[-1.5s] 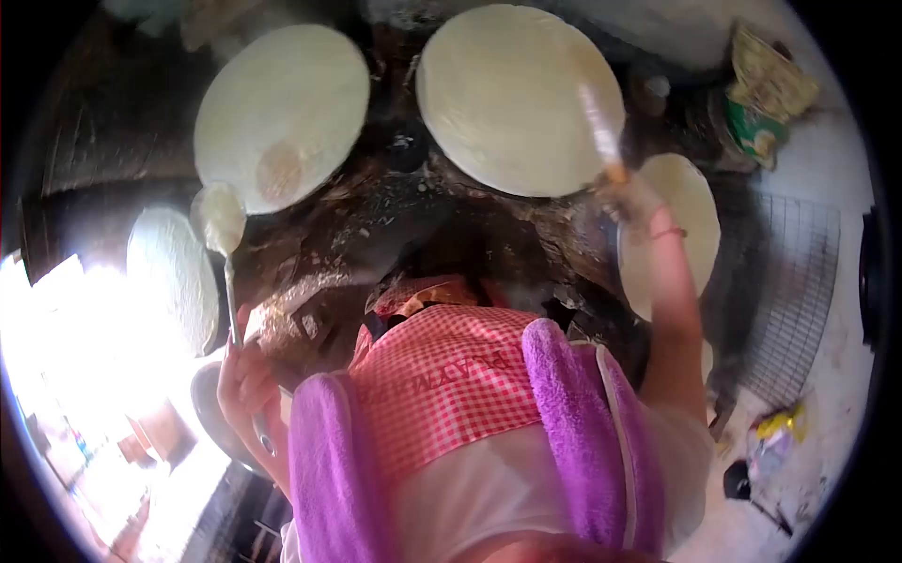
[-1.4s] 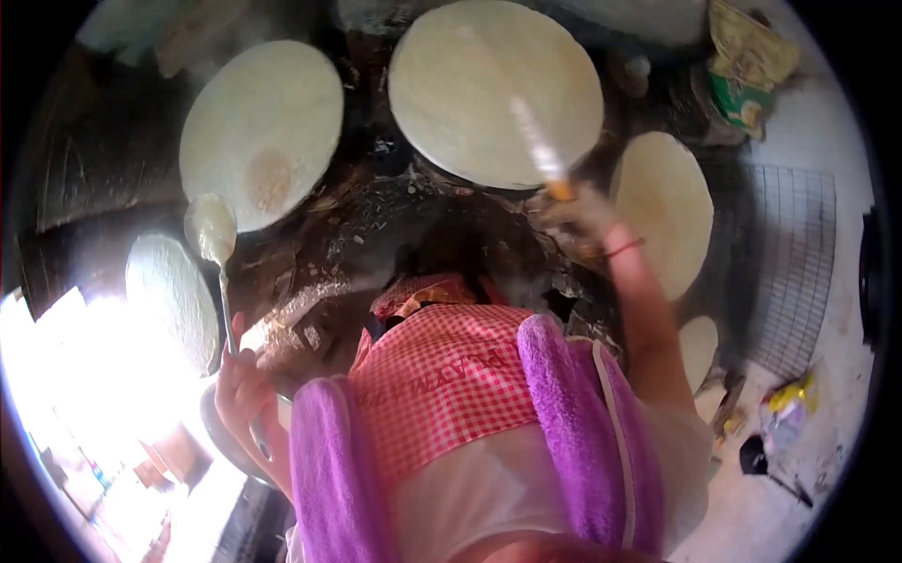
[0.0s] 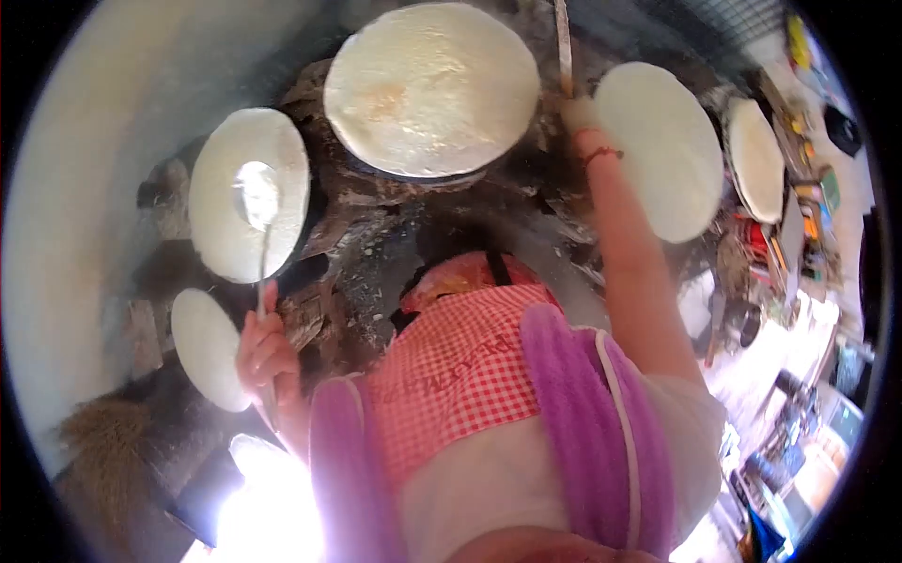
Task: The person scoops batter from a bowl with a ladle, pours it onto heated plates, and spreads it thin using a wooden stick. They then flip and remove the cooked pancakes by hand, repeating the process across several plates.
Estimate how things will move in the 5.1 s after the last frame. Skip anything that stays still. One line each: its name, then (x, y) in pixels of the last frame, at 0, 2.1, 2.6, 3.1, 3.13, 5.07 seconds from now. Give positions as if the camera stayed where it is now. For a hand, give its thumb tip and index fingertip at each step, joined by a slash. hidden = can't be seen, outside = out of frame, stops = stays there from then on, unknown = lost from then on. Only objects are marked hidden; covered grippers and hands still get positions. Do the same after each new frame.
metal ladle: (264, 246) (256, 221) (250, 204) (243, 266) (243, 271) (548, 309)
long flat spreading stick: (565, 56) (513, 1) (562, 36) outside outside (751, 96)
thin round pancake: (431, 90) (431, 90) (428, 87) (414, 63) (410, 60) (799, 195)
left hand: (248, 316)/(273, 284) (269, 282)/(278, 277) (254, 273)/(271, 244) (242, 320)/(258, 291) (243, 324)/(259, 295) (536, 401)/(569, 365)
right hand: (544, 94)/(567, 99) (524, 31)/(521, 33) (526, 86)/(540, 77) (507, 46)/(505, 20) (507, 42)/(499, 16) (748, 211)/(747, 193)

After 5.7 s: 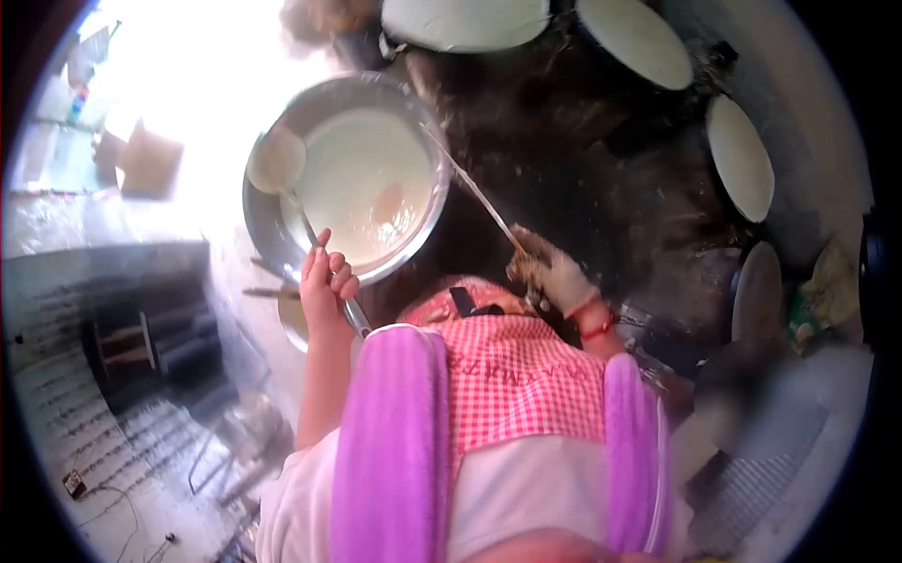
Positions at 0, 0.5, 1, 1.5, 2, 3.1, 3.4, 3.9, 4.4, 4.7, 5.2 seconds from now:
metal ladle: (300, 214) (354, 210) (357, 191) (165, 145) (331, 155) (775, 337) (771, 319) (795, 250) (779, 186) (780, 172) (796, 197)
long flat spreading stick: (482, 201) (410, 190) (412, 187) (319, 68) (494, 173) (741, 374) (741, 356) (743, 346) (762, 321) (761, 324) (767, 314)
left hand: (326, 250)/(333, 233) (355, 228)/(359, 239) (365, 203)/(379, 206) (192, 196)/(221, 151) (325, 198)/(354, 182) (775, 337)/(765, 344) (767, 323)/(762, 324) (788, 247)/(783, 255) (769, 186)/(763, 188) (769, 185)/(767, 186) (784, 215)/(781, 213)
right hand: (527, 265)/(523, 237) (418, 213)/(422, 206) (464, 220)/(456, 202) (457, 118)/(401, 98) (566, 213)/(544, 202) (717, 383)/(722, 371) (727, 349)/(720, 351) (736, 330)/(729, 337) (750, 318)/(746, 321) (750, 324)/(744, 325) (745, 337)/(744, 334)

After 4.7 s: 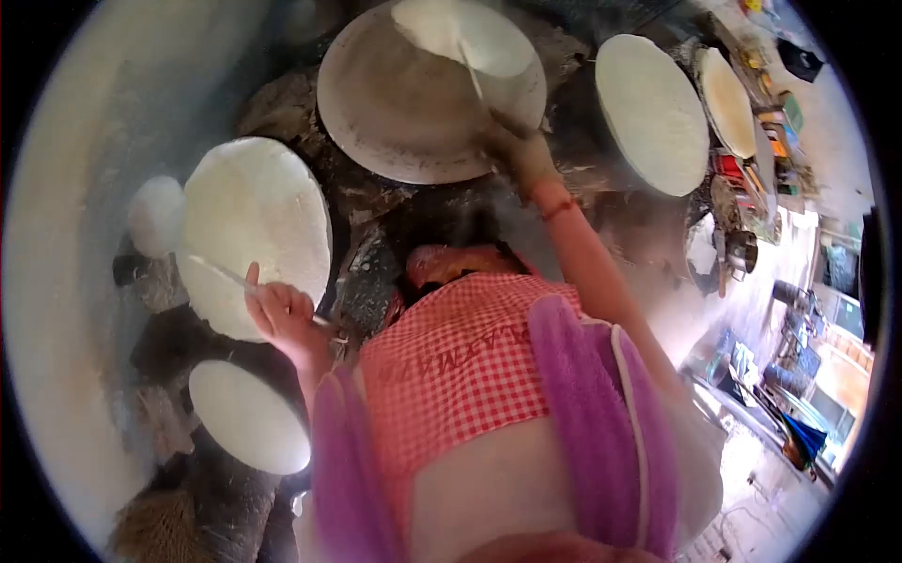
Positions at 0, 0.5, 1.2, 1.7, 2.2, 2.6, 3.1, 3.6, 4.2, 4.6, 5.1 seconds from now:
metal ladle: (211, 267) (239, 298) (270, 304) (252, 295) (225, 264) (279, 176) (365, 212) (342, 221) (257, 397) (268, 389) (373, 351)
long flat spreading stick: (474, 82) (446, 67) (491, 92) (450, 75) (420, 77) (436, 99) (463, 135) (488, 152) (490, 160) (495, 178) (510, 102)
left hand: (260, 284)/(256, 262) (308, 308)/(297, 281) (328, 313)/(316, 283) (312, 305)/(303, 276) (280, 278)/(277, 252) (320, 238)/(294, 222) (403, 280)/(374, 253) (381, 299)/(369, 262) (294, 412)/(295, 390) (305, 404)/(304, 378) (421, 366)/(408, 337)
right hand: (493, 132)/(489, 121) (514, 124)/(502, 111) (547, 145)/(533, 131) (528, 111)/(511, 96) (519, 77)/(501, 63) (534, 104)/(516, 87) (549, 156)/(534, 139) (471, 224)/(470, 216) (516, 224)/(519, 224) (544, 226)/(552, 215) (557, 153)/(553, 156)

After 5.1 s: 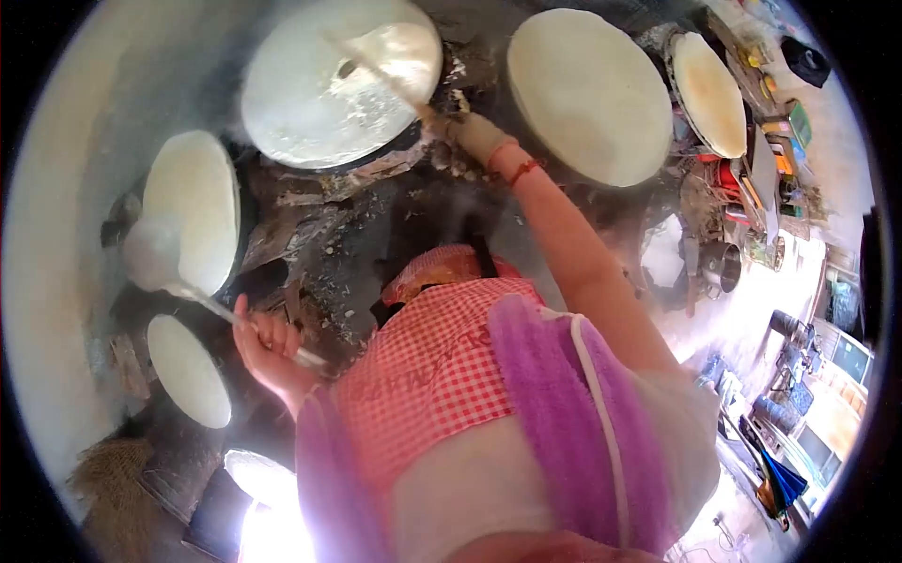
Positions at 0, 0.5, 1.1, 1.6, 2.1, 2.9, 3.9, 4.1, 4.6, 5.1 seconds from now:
metal ladle: (204, 300) (245, 180) (322, 192) (264, 186) (185, 342) (234, 444) (189, 455) (181, 439) (177, 423) (432, 218)
long flat spreading stick: (392, 84) (393, 79) (412, 116) (439, 96) (437, 104) (247, 202) (164, 124) (128, 152) outside (619, 17)
thin round pancake: (190, 211) (190, 211) (190, 211) (190, 211) (190, 211) (190, 211) (176, 228) (161, 247) (355, 145) (774, 117)
left hand: (239, 320)/(241, 295) (271, 213)/(279, 194) (340, 196)/(344, 189) (282, 227)/(298, 194) (213, 389)/(214, 349) (265, 476)/(255, 454) (224, 489)/(212, 466) (204, 471)/(196, 448) (199, 446)/(191, 421) (395, 271)/(436, 233)
right hand: (442, 133)/(446, 137) (431, 133)/(429, 107) (431, 165)/(429, 148) (450, 142)/(445, 126) (504, 149)/(503, 127) (275, 250)/(271, 248) (184, 174)/(186, 166) (158, 204)/(162, 183) (452, 60)/(461, 41) unknown

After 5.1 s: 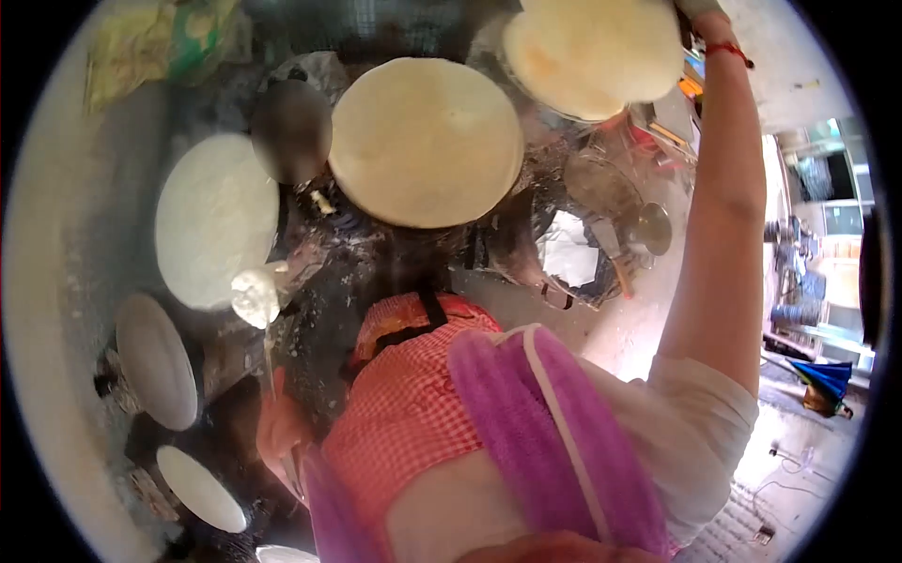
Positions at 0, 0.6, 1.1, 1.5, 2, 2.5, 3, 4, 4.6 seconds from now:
metal ladle: (266, 345) (213, 261) (125, 398) (138, 380) (127, 376) (173, 472) (191, 517) (168, 469) (203, 542)
long flat spreading stick: (377, 70) (482, 49) (359, 69) (149, 348) (150, 350) (145, 367) (141, 363) (141, 378) (143, 333)
thin round pancake: (595, 53) (566, 63) (550, 65) stops
left hand: (254, 390)/(273, 355) (200, 351)/(224, 294) (131, 426)/(133, 391) (161, 407)/(147, 397) (126, 376)/(124, 368) (190, 484)/(186, 474) (208, 509)/(202, 507) (181, 468)/(179, 468) (211, 527)/(210, 529)
right hand: outside (550, 98)/(545, 84) (419, 142)/(413, 110) (202, 378)/(193, 357) (177, 378)/(178, 362) (166, 379)/(158, 363) (157, 369)/(161, 358) (156, 373)/(158, 363) (151, 327)/(148, 323)

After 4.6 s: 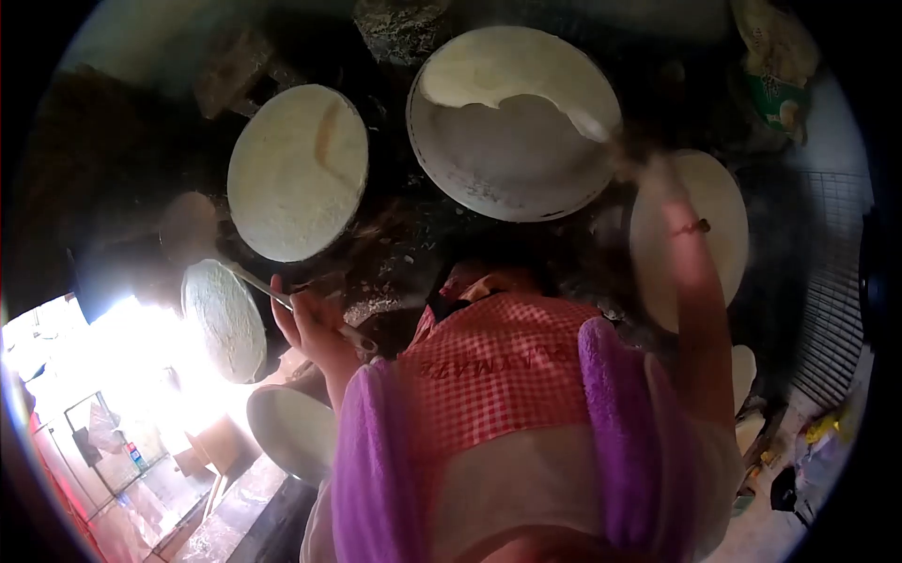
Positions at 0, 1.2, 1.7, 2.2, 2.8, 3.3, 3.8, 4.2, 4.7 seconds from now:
metal ladle: (242, 274) (398, 217) (360, 218) (255, 315) (278, 322) (291, 315) (280, 306) (257, 300) (361, 241)
long flat spreading stick: (589, 127) (503, 185) (495, 179) (489, 226) (521, 236) (603, 205) (589, 201) (564, 181) (526, 154)
left hand: (297, 295)/(279, 278) (401, 277)/(388, 247) (370, 287)/(375, 253) (283, 342)/(285, 326) (308, 347)/(311, 325) (321, 350)/(327, 328) (313, 348)/(317, 326) (290, 335)/(292, 314) (375, 282)/(386, 263)
right hand: (611, 161)/(605, 142) (561, 236)/(555, 216) (480, 244)/(480, 240) (489, 283)/(486, 285) (553, 294)/(563, 280) (602, 259)/(600, 261) (581, 246)/(577, 232) (543, 228)/(551, 210) (543, 204)/(548, 183)

